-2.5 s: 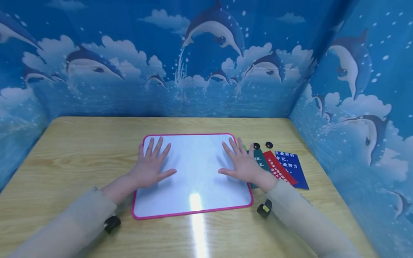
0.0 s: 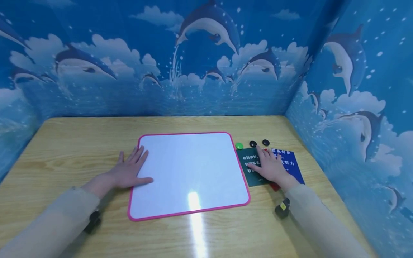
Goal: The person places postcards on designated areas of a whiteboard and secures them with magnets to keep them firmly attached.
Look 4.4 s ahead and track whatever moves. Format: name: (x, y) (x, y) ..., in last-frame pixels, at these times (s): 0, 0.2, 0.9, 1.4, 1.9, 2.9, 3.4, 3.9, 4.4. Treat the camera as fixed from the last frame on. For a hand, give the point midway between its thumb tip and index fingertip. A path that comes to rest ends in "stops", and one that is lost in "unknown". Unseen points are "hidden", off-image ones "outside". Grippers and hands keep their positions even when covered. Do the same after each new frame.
dark green postcard: (253, 169) (253, 169) (254, 167) (252, 165) (253, 164) (260, 162) (262, 158) (251, 152) (216, 155)
right hand: (252, 155) (252, 155) (254, 153) (255, 154) (258, 154) (269, 152) (273, 148) (263, 141) (229, 141)

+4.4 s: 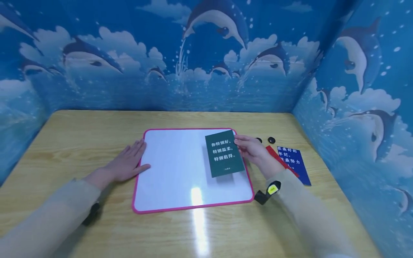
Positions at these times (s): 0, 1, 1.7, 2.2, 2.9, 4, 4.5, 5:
dark green postcard: (225, 153) (188, 160) (227, 159) (230, 161) stops
right hand: (234, 138) (197, 144) (236, 145) (239, 148) (235, 145) (228, 156) (246, 140) (245, 141)

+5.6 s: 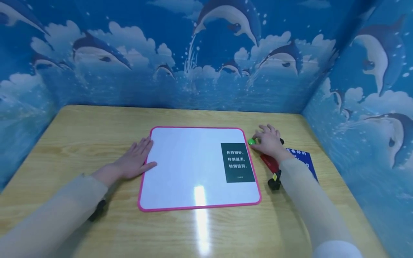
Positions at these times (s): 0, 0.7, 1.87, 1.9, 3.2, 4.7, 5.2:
red postcard: (271, 163) (271, 163) (271, 163) (271, 163) (271, 163) (285, 175) (285, 174)
round green magnet: (252, 142) (249, 137) (236, 144) stops
right hand: (252, 142) (249, 138) (236, 145) (236, 145) (247, 139) (273, 155) (274, 154)

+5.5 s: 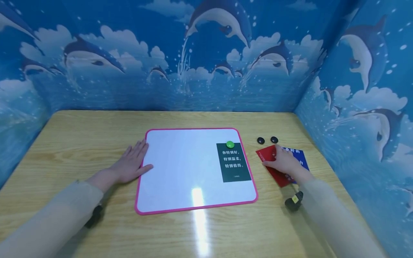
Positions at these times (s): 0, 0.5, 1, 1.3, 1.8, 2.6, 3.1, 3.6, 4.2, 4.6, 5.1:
red postcard: (277, 170) (277, 169) (278, 167) (278, 167) (275, 165) (272, 159) (261, 156) (249, 153) (222, 154) (213, 156) (207, 160)
right hand: (270, 154) (271, 154) (275, 153) (279, 152) (282, 150) (278, 143) (271, 140) (259, 137) (232, 136) (222, 136) (216, 141)

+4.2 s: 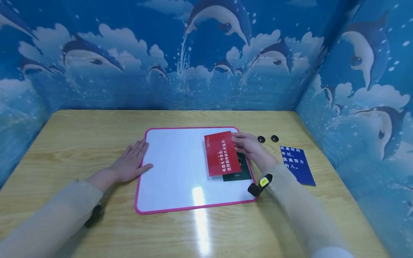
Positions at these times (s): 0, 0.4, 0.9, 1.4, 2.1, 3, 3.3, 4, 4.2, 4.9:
red postcard: (222, 153) (213, 155) (207, 159) (204, 161) stops
right hand: (232, 135) (222, 135) (216, 140) (213, 142) (209, 141) unknown

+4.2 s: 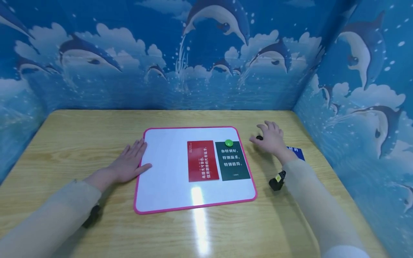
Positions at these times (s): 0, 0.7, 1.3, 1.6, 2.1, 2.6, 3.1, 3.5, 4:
round black magnet: (259, 138) (259, 138) (259, 138) (259, 138) (258, 137) (257, 135) (253, 133) (246, 131) (235, 131)
right hand: (254, 131) (261, 138) (260, 139) (260, 139) (259, 138) (258, 137) (253, 135) (246, 132) (234, 132)

